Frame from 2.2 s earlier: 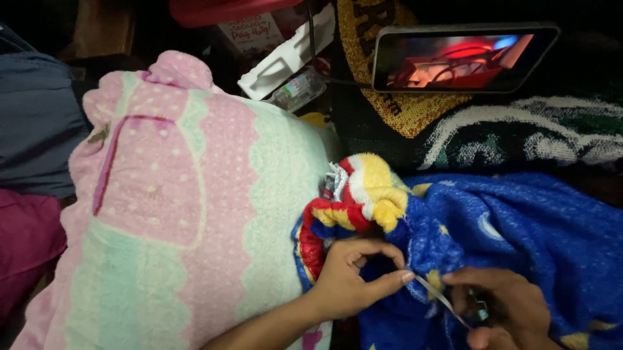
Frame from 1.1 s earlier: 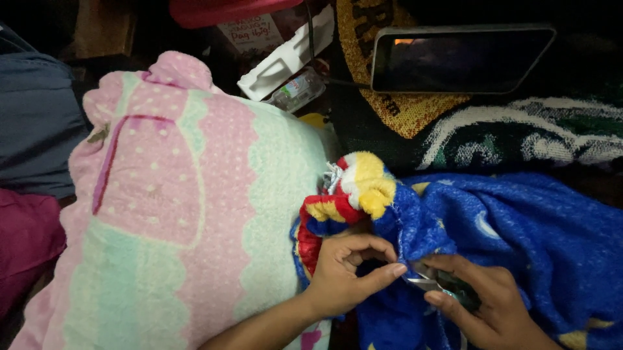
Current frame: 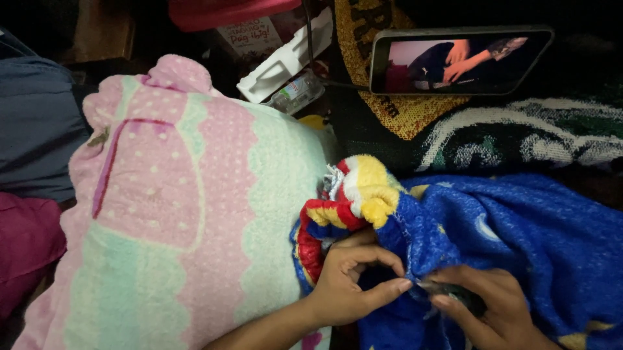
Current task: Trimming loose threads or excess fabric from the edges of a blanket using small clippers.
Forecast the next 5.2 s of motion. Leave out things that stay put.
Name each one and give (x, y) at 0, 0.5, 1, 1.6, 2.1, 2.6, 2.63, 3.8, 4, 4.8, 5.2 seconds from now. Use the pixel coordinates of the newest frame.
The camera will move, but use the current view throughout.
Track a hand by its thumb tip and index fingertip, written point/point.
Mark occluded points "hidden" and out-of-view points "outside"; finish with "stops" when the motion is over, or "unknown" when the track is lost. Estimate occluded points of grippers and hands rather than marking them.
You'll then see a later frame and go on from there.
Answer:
small metal thread clippers: (453, 295) (467, 304) (458, 308) (453, 301) (444, 285) (443, 283) stops
left hand: (411, 282)/(404, 275) (417, 294)/(410, 288) (416, 292)/(408, 282) (411, 274)/(403, 272) (407, 270)/(402, 268) stops
right hand: (435, 300)/(426, 283) (425, 301)/(433, 275) (431, 299)/(430, 286) (458, 324)/(434, 281) (441, 298)/(421, 263) (440, 295)/(421, 262) (441, 295)/(421, 261) stops

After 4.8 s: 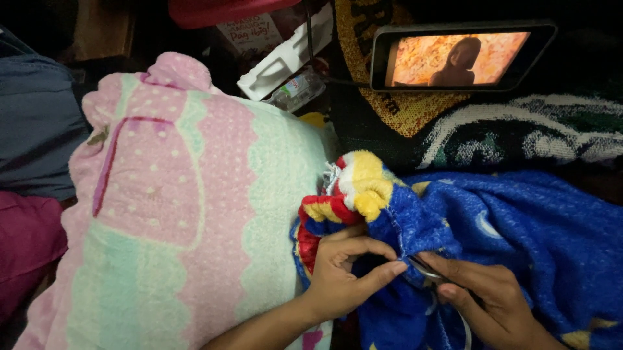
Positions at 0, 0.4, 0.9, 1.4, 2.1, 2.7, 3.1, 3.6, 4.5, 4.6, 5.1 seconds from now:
small metal thread clippers: (441, 276) (440, 277) (440, 277) (440, 277) (440, 277) (440, 278) (443, 281) (449, 283) (454, 285) (453, 286) (463, 291)
left hand: (404, 263)/(397, 260) (406, 265)/(399, 261) (405, 264)/(399, 260) (407, 266)/(401, 261) (406, 266)/(399, 262) (404, 265)/(401, 259) (407, 270)/(402, 263) (409, 273)/(404, 266) (412, 277)/(406, 269) (411, 276)/(406, 271) (415, 285)/(413, 265)
right hand: (443, 289)/(425, 254) (442, 290)/(425, 255) (443, 291)/(424, 256) (441, 291)/(424, 254) (441, 291)/(424, 259) (438, 291)/(424, 260) (439, 292)/(427, 260) (436, 292)/(429, 268) (434, 291)/(433, 274) (441, 299)/(439, 268) (428, 296)/(432, 270)

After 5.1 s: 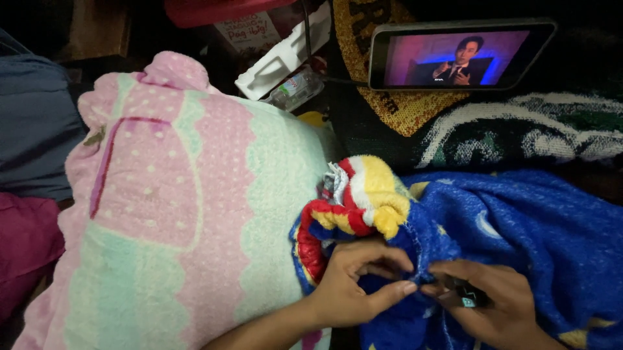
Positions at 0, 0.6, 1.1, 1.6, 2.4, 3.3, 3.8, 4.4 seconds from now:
small metal thread clippers: (462, 292) (456, 298) (464, 291) (457, 299) (444, 288) (443, 282) stops
left hand: (414, 286)/(412, 266) (417, 280)/(407, 274) (415, 279)/(407, 276) (405, 271)/(402, 264) stops
right hand: (428, 296)/(431, 271) (427, 300)/(428, 275) (427, 288)/(430, 268) (463, 327)/(430, 275) (443, 303)/(427, 257) (436, 296)/(424, 261) stops

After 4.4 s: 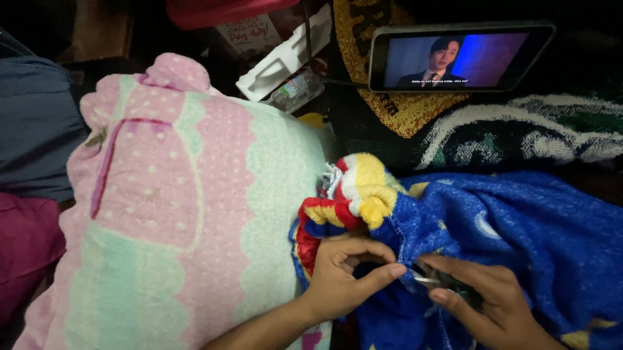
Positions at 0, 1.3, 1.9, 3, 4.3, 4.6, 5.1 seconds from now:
right hand: (436, 294)/(424, 262) (437, 292)/(426, 256) (436, 293)/(430, 255) (434, 292)/(432, 249) (433, 293)/(429, 261) (433, 292)/(429, 263) (433, 293)/(432, 268)

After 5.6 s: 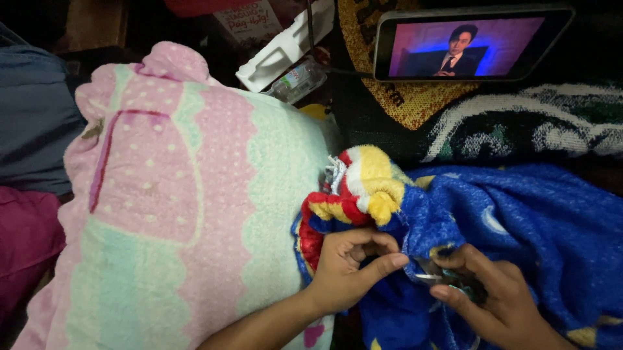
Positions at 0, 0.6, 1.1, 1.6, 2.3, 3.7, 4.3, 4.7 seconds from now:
small metal thread clippers: (448, 279) (449, 281) (454, 277) (452, 280) (455, 279) (464, 297) stops
left hand: (405, 260)/(402, 254) (409, 266)/(405, 259) (413, 269)/(407, 261) (409, 266)/(406, 259) (414, 274)/(411, 267) (424, 281)/(412, 269) (423, 279)/(413, 281) (421, 282)/(413, 275)

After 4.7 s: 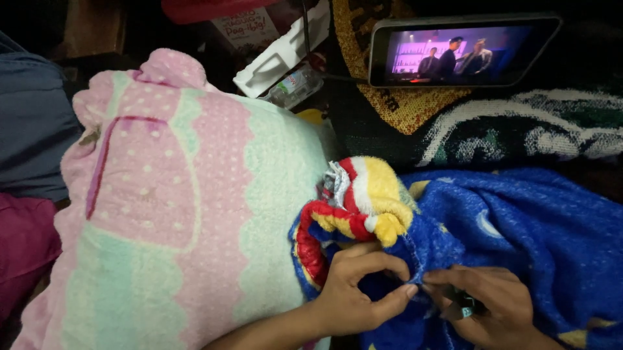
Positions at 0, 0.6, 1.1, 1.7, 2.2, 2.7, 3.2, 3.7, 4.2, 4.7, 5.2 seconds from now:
small metal thread clippers: (462, 302) (465, 296) (443, 282) (440, 280) (442, 280) (445, 282) (455, 293) (467, 296) (460, 301) (468, 300) (461, 306)
left hand: (417, 284)/(408, 277) (408, 270)/(404, 266) (403, 266)/(399, 259) (400, 263)/(395, 256) (403, 268)/(398, 256) (409, 276)/(404, 266) (409, 277)/(404, 267) (418, 296)/(413, 288) (421, 288)/(409, 281) (411, 275)/(403, 271) (406, 268)/(401, 263)
right hand: (428, 292)/(427, 278) (493, 334)/(450, 275) (439, 296)/(424, 265) (430, 292)/(418, 264) (431, 293)/(422, 265) (432, 290)/(428, 269) (449, 317)/(429, 274) (430, 287)/(436, 276) (424, 295)/(431, 280) (435, 287)/(447, 275) (434, 294)/(416, 279)

